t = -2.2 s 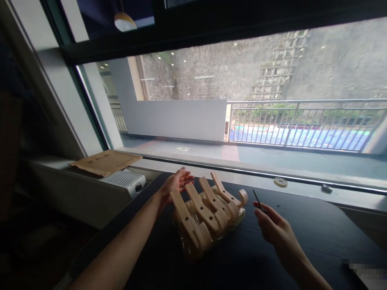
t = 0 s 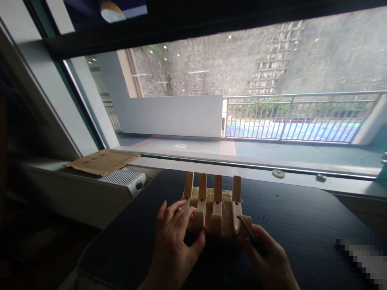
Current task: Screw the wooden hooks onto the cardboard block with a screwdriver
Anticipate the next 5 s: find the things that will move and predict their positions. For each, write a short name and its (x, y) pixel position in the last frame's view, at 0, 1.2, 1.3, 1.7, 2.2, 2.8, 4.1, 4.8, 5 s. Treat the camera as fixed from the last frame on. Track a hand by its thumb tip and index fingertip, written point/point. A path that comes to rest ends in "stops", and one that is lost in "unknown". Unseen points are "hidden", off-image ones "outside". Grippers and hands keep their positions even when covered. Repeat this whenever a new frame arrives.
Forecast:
black-handled screwdriver: (252, 234) (249, 200) (264, 210) (253, 227) (252, 228) (257, 230) (263, 207) (252, 190) (251, 189)
left hand: (198, 226)/(198, 213) (187, 243)/(179, 222) (185, 249)/(178, 224) (190, 233)/(188, 216) (191, 232)/(191, 219) (198, 244)/(199, 223) (208, 280)/(211, 255) (207, 175)/(203, 171) (210, 183)/(206, 182)
right hand: (241, 237)/(239, 232) (243, 201)/(242, 192) (251, 211)/(250, 202) (242, 230)/(241, 217) (244, 229)/(242, 218) (249, 235)/(253, 222) (260, 219)/(258, 203) (254, 192)/(252, 199) (252, 191)/(250, 197)

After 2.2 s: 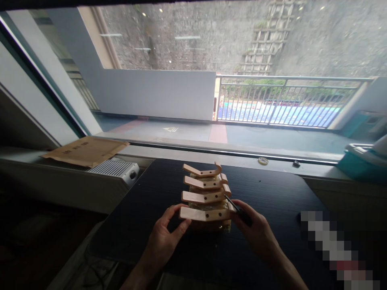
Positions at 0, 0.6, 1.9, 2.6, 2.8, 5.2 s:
taped cardboard block with four wooden hooks: (207, 200) (207, 200) (210, 202) (207, 199) (205, 200) (211, 225)
black-handled screwdriver: (238, 211) (242, 213) (249, 196) (240, 182) (240, 181) hidden
left hand: (189, 218)/(188, 208) (195, 226)/(195, 210) (204, 251)/(205, 234) (201, 168)/(197, 163) (204, 175)/(200, 173) (205, 196)/(210, 186)
right hand: (232, 214)/(231, 203) (236, 217)/(239, 207) (245, 205)/(245, 192) (242, 185)/(240, 190) (240, 183)/(238, 188) unknown

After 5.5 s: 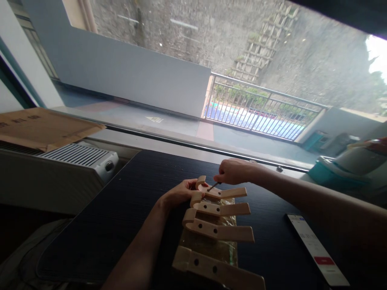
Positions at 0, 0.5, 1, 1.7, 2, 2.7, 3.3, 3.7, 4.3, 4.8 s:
taped cardboard block with four wooden hooks: (212, 228) (212, 229) (213, 227) (215, 195) (218, 198) (225, 185) (223, 182) (225, 185) stops
black-handled screwdriver: (218, 182) (212, 182) (231, 179) (229, 169) (230, 176) (234, 222) (226, 219) (229, 223) (231, 230) (233, 232)
left hand: (208, 196)/(210, 188) (206, 196)/(208, 188) (209, 195)/(213, 185) (197, 175)/(194, 163) (194, 160)/(195, 158) (217, 197)/(207, 179) (217, 193)/(204, 180) (222, 199)/(207, 184) (222, 200)/(207, 185) (222, 199)/(205, 181)
right hand: (216, 181)/(223, 181) (215, 179)/(217, 182) (232, 178)/(232, 183) (232, 170)/(229, 176) (229, 180)/(224, 182) (241, 225)/(232, 217) (233, 228)/(225, 215) (233, 229)/(226, 223) (235, 236)/(228, 220) (234, 230)/(228, 227)

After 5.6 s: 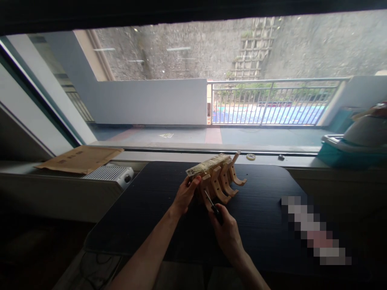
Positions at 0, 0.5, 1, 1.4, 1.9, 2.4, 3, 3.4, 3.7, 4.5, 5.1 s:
black-handled screwdriver: (214, 208) (221, 206) (217, 199) (217, 199) (216, 203) (222, 201) (217, 203) (218, 203) (217, 203) (223, 204) (220, 204)
left hand: (200, 178)/(200, 174) (199, 177)/(199, 174) (197, 177)/(199, 176) (210, 196)/(199, 178) (210, 198)/(199, 181) (211, 197)/(199, 180) (210, 197)/(199, 185) stops
right hand: (213, 212)/(213, 206) (223, 212)/(220, 202) (220, 203)/(215, 195) (220, 206)/(210, 202) (222, 208)/(212, 197) (217, 202)/(218, 198) (222, 201)/(216, 199) (221, 209)/(212, 204) (217, 201)/(214, 202) (222, 208)/(217, 194) (222, 209)/(217, 199)

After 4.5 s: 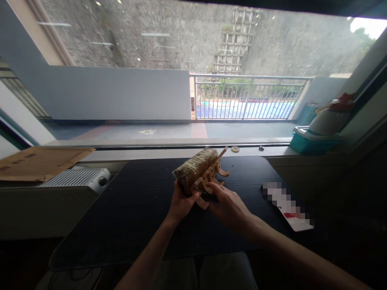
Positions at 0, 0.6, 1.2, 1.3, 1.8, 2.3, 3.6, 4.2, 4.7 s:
black-handled screwdriver: (211, 197) (209, 197) (211, 197) (206, 197) (208, 196) (213, 195) (204, 202) (206, 203) (208, 201)
right hand: (210, 201)/(205, 188) (210, 202)/(205, 192) (208, 199)/(208, 190) (214, 203)/(204, 192) (210, 197)/(208, 194) (213, 192)/(209, 200) (210, 209)/(202, 200) (212, 210)/(204, 199) (210, 201)/(206, 197)

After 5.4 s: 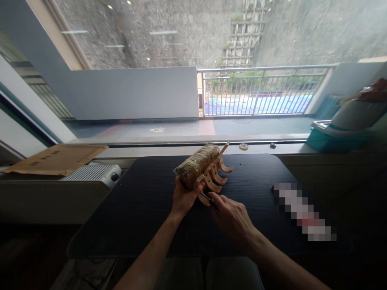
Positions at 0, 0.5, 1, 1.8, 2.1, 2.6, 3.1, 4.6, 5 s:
taped cardboard block with four wooden hooks: (201, 168) (200, 166) (199, 167) (199, 167) (199, 166) (198, 167) (199, 167) (197, 174) (193, 182)
black-handled screwdriver: (212, 201) (212, 199) (216, 199) (213, 201) (212, 200) (210, 201) (212, 200) (214, 195) (234, 184)
left hand: (201, 185)/(187, 177) (201, 184)/(187, 177) (200, 185)/(187, 176) (201, 183)/(187, 177) (201, 183)/(187, 176) (201, 183)/(186, 177) (201, 183)/(186, 176) (191, 178)/(186, 175) (157, 192)/(160, 183)
right hand: (215, 208)/(208, 197) (212, 201)/(211, 194) (216, 195)/(211, 198) (213, 205)/(209, 196) (211, 200)/(206, 198) (213, 207)/(204, 204) (217, 206)/(210, 196) (214, 200)/(209, 198) (222, 187)/(224, 181)

